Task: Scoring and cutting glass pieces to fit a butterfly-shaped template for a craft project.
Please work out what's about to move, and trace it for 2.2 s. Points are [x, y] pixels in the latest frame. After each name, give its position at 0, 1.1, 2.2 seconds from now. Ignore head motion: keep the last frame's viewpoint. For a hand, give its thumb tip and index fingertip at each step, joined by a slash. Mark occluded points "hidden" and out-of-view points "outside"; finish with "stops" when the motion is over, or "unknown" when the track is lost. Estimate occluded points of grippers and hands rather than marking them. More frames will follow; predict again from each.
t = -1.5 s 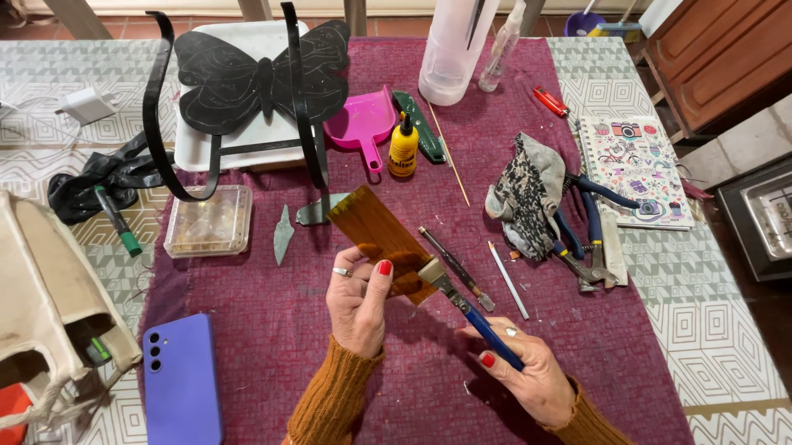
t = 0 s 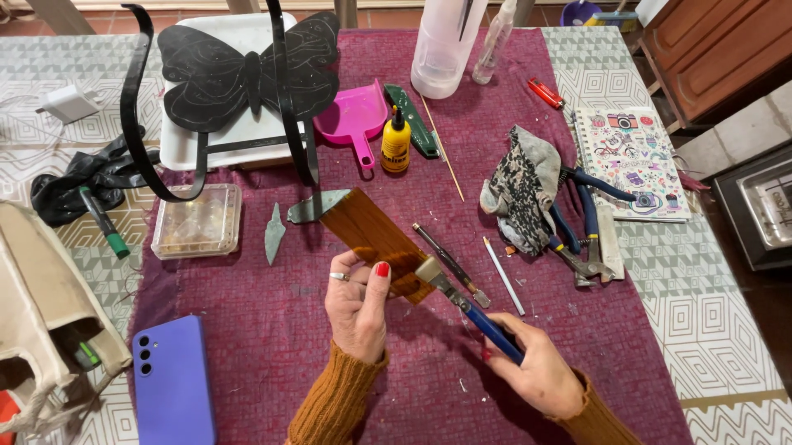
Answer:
amber glass sheet: [376, 244] [374, 241] [404, 255]
blue-handled glass running pliers: [468, 308] [479, 296] [473, 306]
left hand: [381, 268]/[373, 251] [368, 254]/[365, 239] [398, 273]/[398, 255]
right hand: [487, 357]/[478, 325] [506, 358]/[499, 345] [491, 357]/[478, 340]

